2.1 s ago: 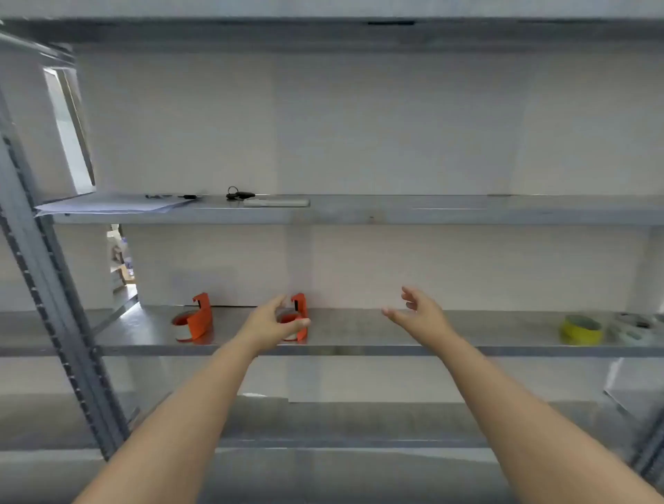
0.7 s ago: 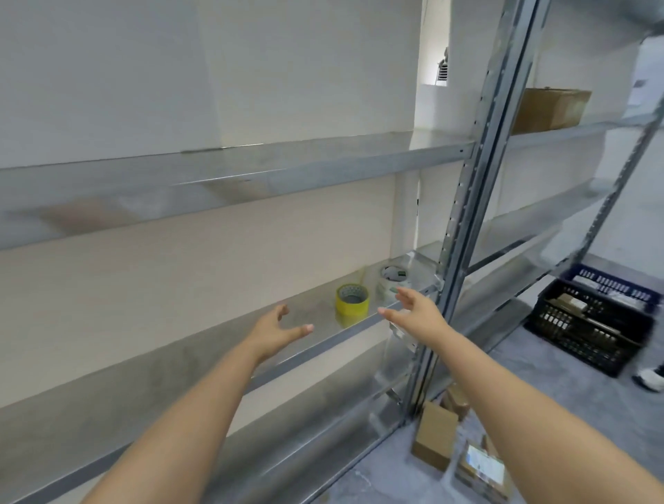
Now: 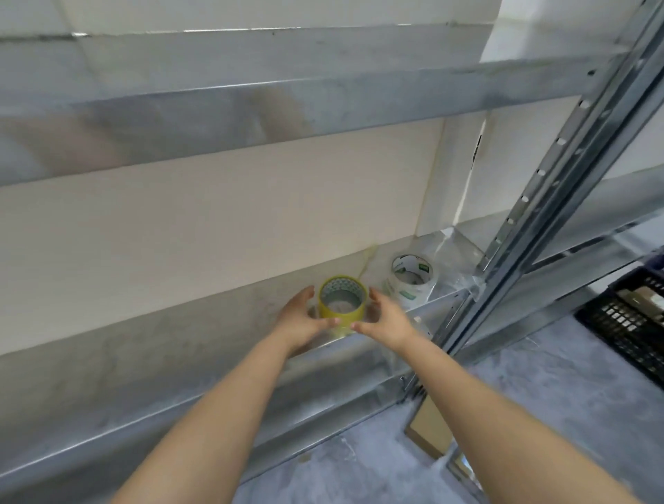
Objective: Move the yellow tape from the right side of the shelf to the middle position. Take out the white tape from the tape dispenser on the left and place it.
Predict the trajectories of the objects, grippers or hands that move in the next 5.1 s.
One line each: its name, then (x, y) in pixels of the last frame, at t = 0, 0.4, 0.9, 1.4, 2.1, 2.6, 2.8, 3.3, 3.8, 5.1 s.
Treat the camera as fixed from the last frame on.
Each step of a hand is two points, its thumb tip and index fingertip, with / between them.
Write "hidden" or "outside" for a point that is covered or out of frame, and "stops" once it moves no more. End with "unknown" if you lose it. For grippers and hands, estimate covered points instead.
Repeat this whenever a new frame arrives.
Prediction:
yellow tape roll: (342, 301) (327, 294) (94, 354) outside outside outside outside outside outside outside
left hand: (341, 322)/(314, 288) (331, 318)/(313, 287) (112, 378)/(71, 349) outside outside outside outside outside outside outside
right hand: (347, 326)/(369, 290) (328, 317)/(339, 285) (108, 382)/(116, 329) outside outside outside outside outside outside outside

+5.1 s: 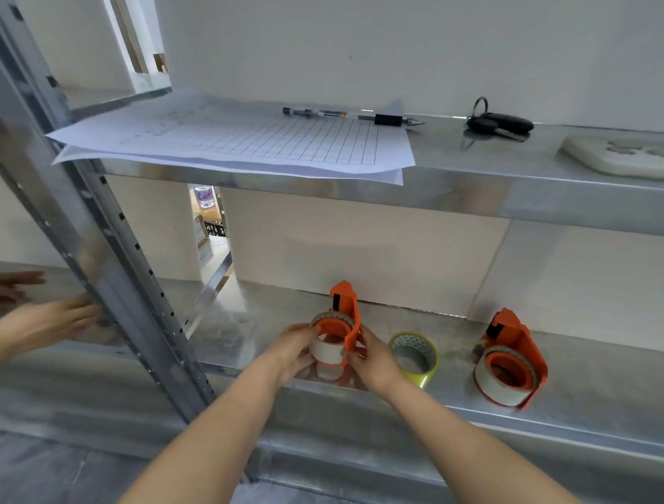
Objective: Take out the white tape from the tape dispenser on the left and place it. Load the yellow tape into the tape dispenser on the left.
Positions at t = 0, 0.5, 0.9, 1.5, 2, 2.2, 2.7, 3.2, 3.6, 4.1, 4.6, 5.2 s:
yellow tape roll: (413, 358) (413, 358) (413, 358) (413, 358) (413, 358) (413, 358) (413, 358) (422, 364) (420, 363) (462, 316) (386, 332) (373, 342)
orange tape dispenser: (342, 324) (353, 313) (369, 299) (359, 301) (363, 306) (356, 310) (353, 310) (355, 307) (358, 310) (360, 299) (387, 304) (385, 309)
white tape roll: (330, 338) (346, 329) (349, 319) (343, 321) (449, 280) (593, 330) (610, 393) (622, 399) stops
left hand: (320, 334)/(329, 329) (350, 326)/(351, 318) (340, 314)/(349, 307) (317, 312)/(337, 309) (329, 312)/(344, 306) (324, 315)/(337, 309) (321, 318)/(333, 309) (322, 315)/(335, 306) (326, 315)/(336, 310) (328, 301)/(339, 298) (364, 289)/(377, 304) (375, 319)/(358, 306)
right hand: (345, 353)/(346, 327) (352, 320)/(345, 305) (396, 331)/(402, 297) (354, 338)/(355, 330) (454, 311)/(453, 303) (600, 351)/(599, 340) (611, 407)/(608, 387) (418, 363)/(417, 341) (420, 376)/(413, 369) (445, 319)/(444, 328) (381, 344)/(382, 336) (394, 365)/(381, 343)

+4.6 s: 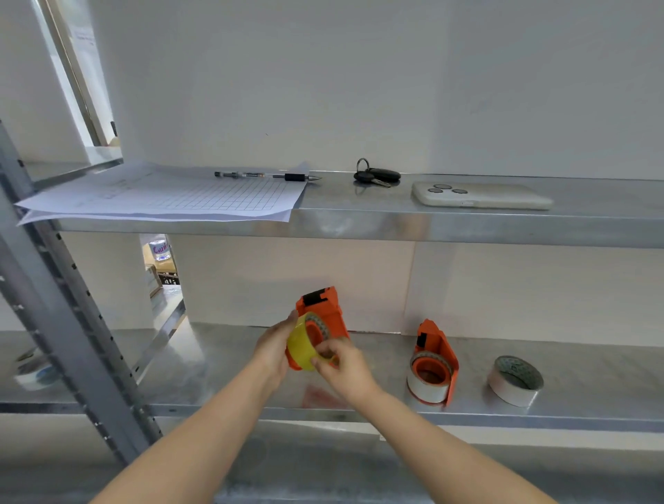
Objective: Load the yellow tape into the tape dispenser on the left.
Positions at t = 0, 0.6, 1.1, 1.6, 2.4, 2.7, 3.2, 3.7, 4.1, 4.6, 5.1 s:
yellow tape roll: (308, 341) (300, 353) (299, 347) (286, 345) (278, 353) (276, 352) (279, 351) (285, 348) (293, 360) (294, 377) (293, 378)
orange tape dispenser: (322, 324) (321, 329) (324, 329) (305, 323) (309, 342) (305, 341) (309, 333) (296, 323) (305, 339) (306, 360) (306, 363)
left hand: (297, 311)/(311, 324) (308, 336)/(296, 329) (316, 348)/(297, 321) (302, 358)/(286, 325) (294, 361)/(283, 342) (298, 348)/(281, 340) (287, 343)/(277, 337) (276, 332)/(280, 333) (280, 339)/(286, 361) (281, 358)/(288, 376) (287, 353)/(274, 358)
right hand: (313, 357)/(315, 350) (328, 376)/(316, 358) (311, 308)/(311, 321) (303, 300)/(301, 310) (326, 281)/(328, 292) (329, 292)/(329, 302) (335, 319)/(333, 327) (314, 337)/(300, 340) (306, 351)/(308, 348) (308, 365)/(302, 367) (306, 359)/(324, 357)

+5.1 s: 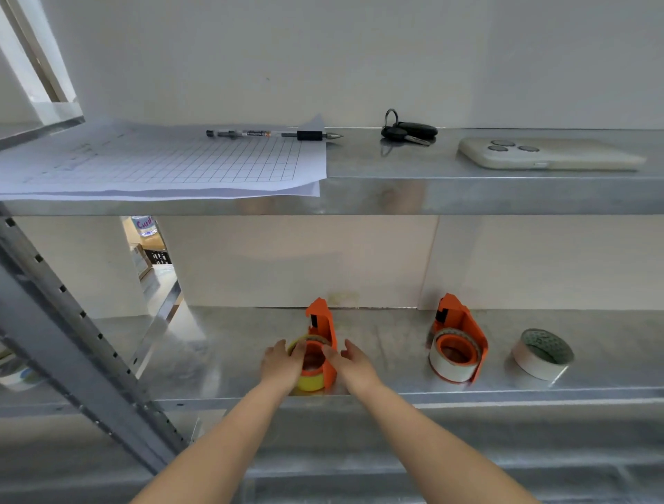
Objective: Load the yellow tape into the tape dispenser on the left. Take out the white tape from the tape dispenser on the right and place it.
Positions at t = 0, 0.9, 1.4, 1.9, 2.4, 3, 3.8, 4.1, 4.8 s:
white tape roll: (543, 354) (543, 354) (543, 354) (577, 338) outside outside outside outside outside
left hand: (300, 338)/(285, 341) (533, 368)/(490, 329) (559, 383)/(500, 333) (588, 356)/(574, 329) outside outside outside outside outside
right hand: (323, 344)/(340, 339) (534, 346)/(549, 338) (563, 379)/(573, 350) (578, 354)/(586, 335) outside outside outside outside outside

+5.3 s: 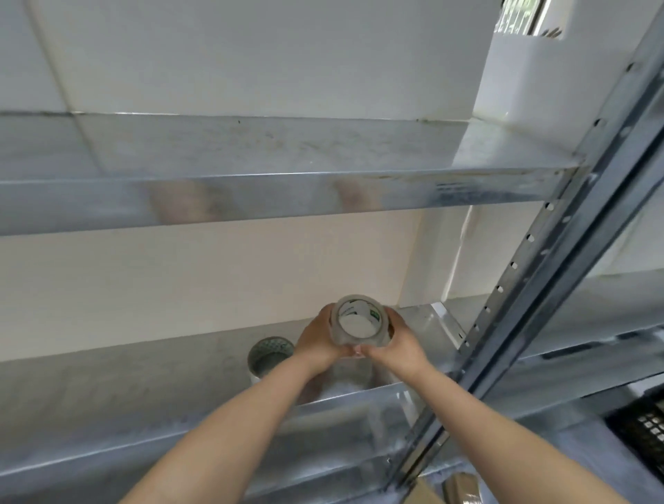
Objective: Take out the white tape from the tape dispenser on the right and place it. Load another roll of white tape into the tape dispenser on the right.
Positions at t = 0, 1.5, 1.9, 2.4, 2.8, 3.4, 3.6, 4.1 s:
whitish tape roll with green label: (359, 322) outside outside outside outside outside stops
left hand: (368, 352)/(350, 308) outside outside outside outside outside outside outside
right hand: (351, 349)/(370, 312) outside outside outside outside outside outside outside

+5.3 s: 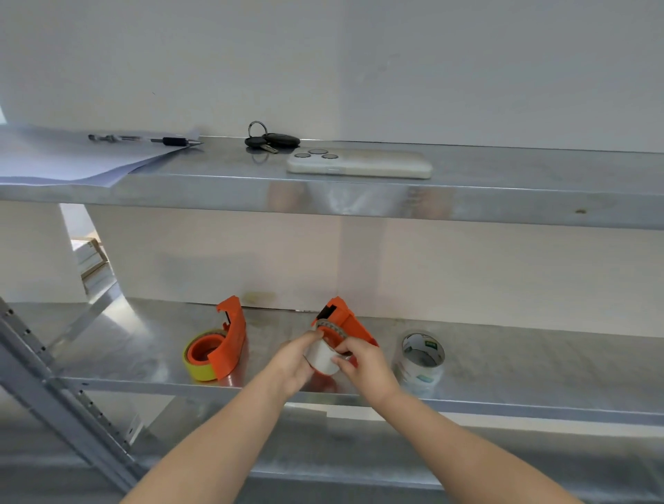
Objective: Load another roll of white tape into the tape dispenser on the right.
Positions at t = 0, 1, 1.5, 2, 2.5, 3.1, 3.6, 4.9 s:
orange tape dispenser: (341, 327) (341, 346) (349, 345) (337, 345) (321, 347) (326, 347) (329, 343) (331, 350)
white tape roll: (328, 347) (489, 356) (483, 365) (451, 370) (479, 361) (398, 330) stops
whitish tape roll with green label: (419, 360) (419, 360) (419, 360) (419, 360) (419, 360) (396, 348) (360, 338) (356, 332)
left hand: (323, 333)/(331, 334) (305, 352)/(317, 351) (313, 352)/(326, 348) (301, 354)/(312, 349) (286, 359)/(299, 353) (289, 360)/(300, 355) (306, 310)/(331, 331) (317, 332)/(314, 337)
right hand: (334, 356)/(336, 352) (493, 368)/(495, 369) (483, 375)/(489, 376) (450, 386)/(449, 373) (478, 375)/(479, 366) (393, 349)/(392, 347) (358, 351)/(360, 339) (360, 336)/(360, 330)

